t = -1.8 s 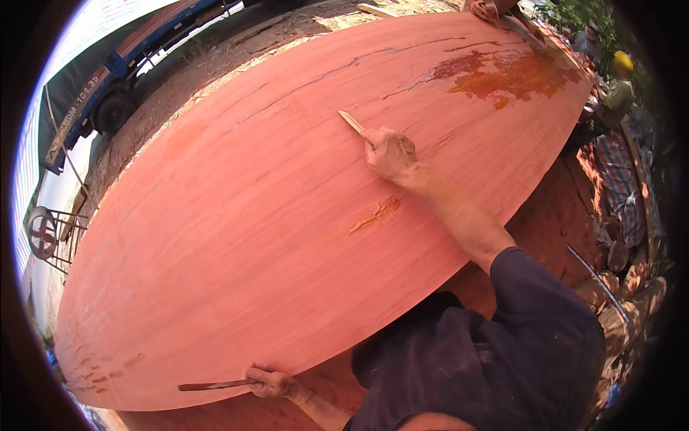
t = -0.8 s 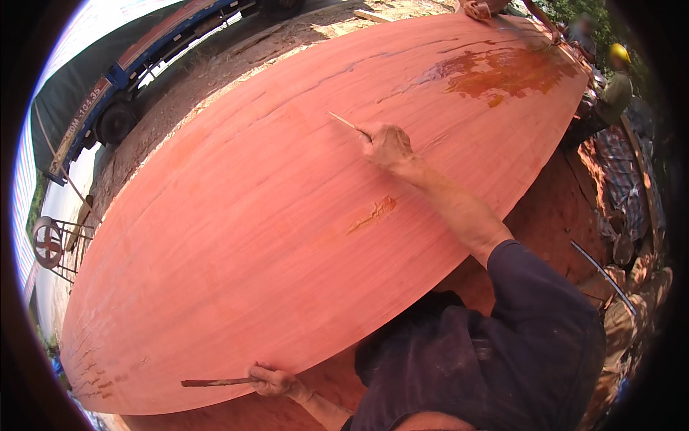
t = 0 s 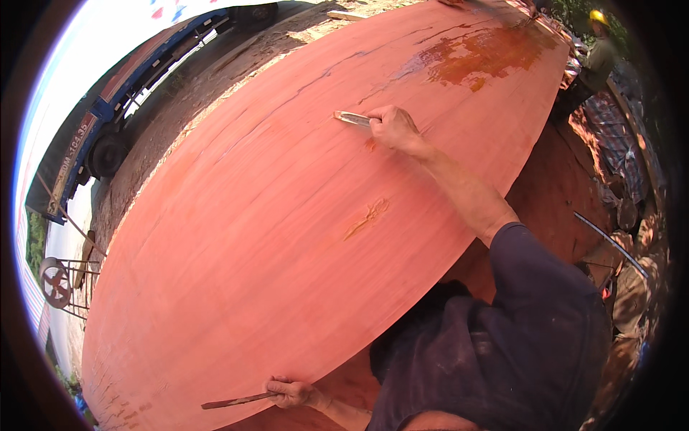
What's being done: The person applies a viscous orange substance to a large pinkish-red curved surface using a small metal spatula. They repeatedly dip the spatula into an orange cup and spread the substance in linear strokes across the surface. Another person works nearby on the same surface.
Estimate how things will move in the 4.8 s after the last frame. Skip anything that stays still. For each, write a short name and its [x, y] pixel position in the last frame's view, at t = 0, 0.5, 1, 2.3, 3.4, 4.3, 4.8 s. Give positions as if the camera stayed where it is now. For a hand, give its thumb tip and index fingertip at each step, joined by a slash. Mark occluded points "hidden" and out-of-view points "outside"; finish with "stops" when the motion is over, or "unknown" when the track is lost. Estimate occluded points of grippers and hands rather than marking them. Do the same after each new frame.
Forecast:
pale bamboo spatula with dark back: [357, 120] [361, 115] [419, 92] [405, 79] [402, 81] [435, 64] [428, 71]
left hand: [263, 385]/[274, 377] [262, 386]/[272, 379] [267, 374]/[272, 380] [266, 380]/[266, 383] [266, 379]/[266, 379] [260, 381]/[262, 384] [258, 380]/[259, 385]
right hand: [372, 120]/[364, 115] [379, 128]/[373, 119] [433, 95]/[427, 93] [418, 80]/[413, 78] [416, 83]/[410, 83] [446, 67]/[442, 65] [442, 73]/[435, 70]

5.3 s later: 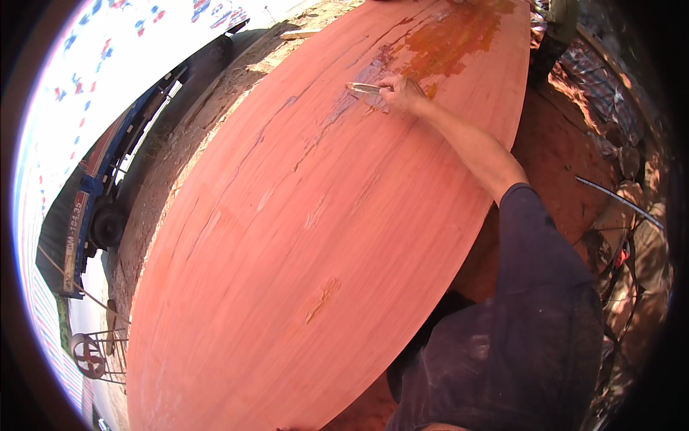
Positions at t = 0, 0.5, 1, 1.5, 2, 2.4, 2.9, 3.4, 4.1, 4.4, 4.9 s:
pale bamboo spatula with dark back: [370, 89] [366, 91] [315, 204] [339, 232] [338, 232] [328, 242] [328, 243] [325, 243] [328, 241] [330, 230] [314, 264]
right hand: [382, 90]/[376, 89] [380, 93]/[373, 91] [334, 196]/[323, 198] [358, 227]/[345, 227] [358, 236]/[353, 229] [351, 252]/[344, 241] [351, 254]/[344, 242] [346, 249]/[340, 239] [352, 255]/[345, 245] [352, 242]/[345, 232] [336, 267]/[329, 259]

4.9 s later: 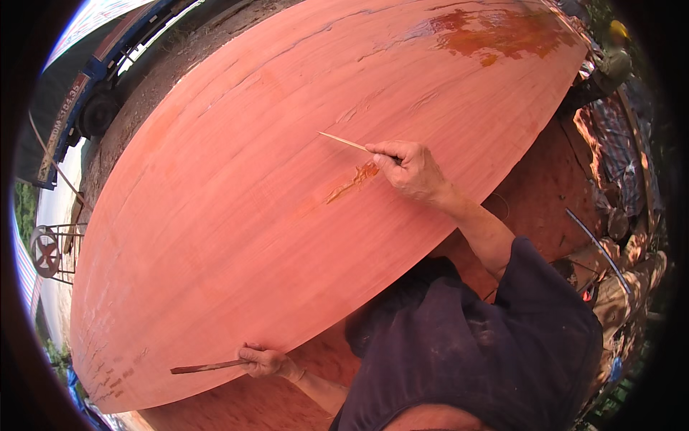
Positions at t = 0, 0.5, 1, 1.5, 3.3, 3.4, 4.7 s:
pale bamboo spatula with dark back: [355, 145] [382, 130] [401, 122] [368, 137] [350, 145] [355, 140] [513, 94]
thin dark brown stick: [210, 366] [212, 367] [214, 367] [215, 369] [232, 358] [233, 358] hidden
left hand: [235, 350]/[246, 343] [236, 352]/[246, 344] [238, 351]/[250, 344] [239, 351]/[249, 343] [236, 346]/[239, 341] [236, 342]/[239, 341] [282, 326]/[283, 327]
right hand: [378, 154]/[370, 147] [401, 140]/[395, 133] [422, 135]/[414, 127] [391, 148]/[386, 138] [368, 170]/[361, 158] [368, 168]/[362, 158] [537, 111]/[525, 106]

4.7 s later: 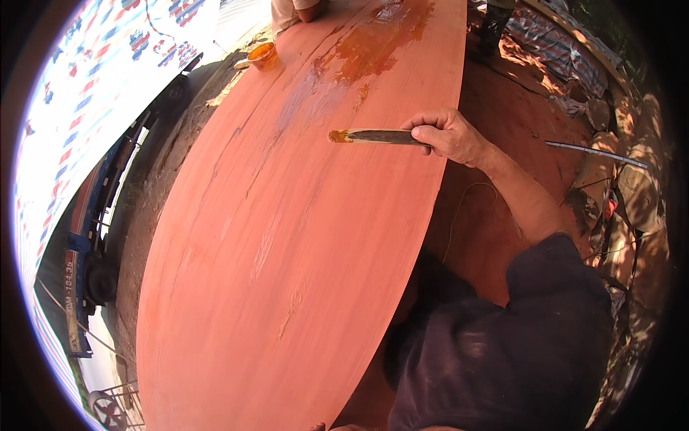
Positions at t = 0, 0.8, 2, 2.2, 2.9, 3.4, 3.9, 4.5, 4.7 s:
pale bamboo spatula with dark back: [380, 136] [369, 74] [362, 85] [356, 97] [365, 83] [363, 84] [353, 111] [353, 115] [349, 124]
thin dark brown stick: hidden [324, 430] [321, 429] [322, 427] [318, 429] [317, 430] outside stops
left hand: [306, 426]/[311, 424] [316, 410]/[318, 408] [316, 413]/[313, 404] [316, 412]/[314, 403] [314, 414]/[312, 405] [315, 414]/[313, 404] [317, 414]/[316, 402] stops
right hand: [417, 131]/[402, 136] [383, 69]/[379, 71] [378, 85]/[372, 82] [376, 105]/[370, 103] [381, 86]/[376, 83] [379, 87]/[373, 85] [369, 106]/[362, 107] [370, 113]/[363, 113] [366, 121]/[359, 121]

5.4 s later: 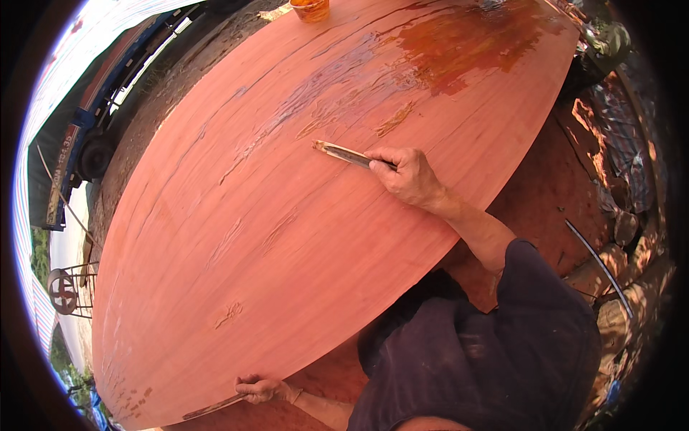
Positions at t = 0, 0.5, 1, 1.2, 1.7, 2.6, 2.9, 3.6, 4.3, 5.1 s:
pale bamboo spatula with dark back: [352, 156] [356, 138] [357, 136] [346, 143] [333, 154] [335, 149] [325, 155] [326, 150] [334, 154] [333, 150]
right hand: [378, 159]/[371, 152] [377, 150]/[371, 142] [375, 148]/[371, 140] [367, 155]/[363, 147] [353, 170]/[346, 157] [354, 166]/[347, 154] [347, 169]/[339, 160] [347, 158]/[338, 150] [360, 164]/[350, 154] [354, 160]/[345, 151]

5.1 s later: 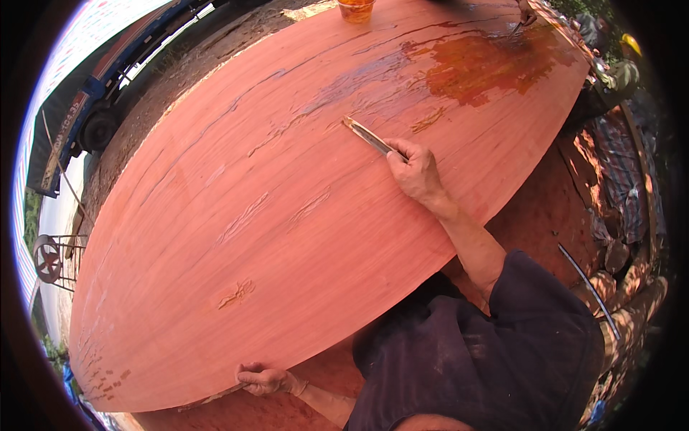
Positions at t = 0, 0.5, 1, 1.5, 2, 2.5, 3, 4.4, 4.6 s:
pale bamboo spatula with dark back: [374, 140] [368, 134] [335, 154] [356, 153] [364, 161] [392, 190] [394, 189] [496, 140] [506, 148]
thin dark brown stick: [211, 398] [214, 398] [217, 399] [229, 394] [226, 392] [186, 389] [202, 382] [183, 331] [213, 296]
left hand: [235, 376]/[239, 363] [236, 376]/[239, 364] [240, 376]/[245, 362] [249, 371]/[253, 360] [247, 368]/[250, 357] [211, 375]/[219, 363] [225, 368]/[230, 356] [236, 386]/[254, 354] [277, 390]/[311, 352]
right hand: [393, 152]/[384, 143] [385, 151]/[376, 142] [356, 162]/[349, 156] [378, 158]/[369, 152] [395, 171]/[382, 164] [415, 210]/[405, 199] [417, 204]/[404, 198] [514, 167]/[502, 156] [519, 179]/[507, 171]

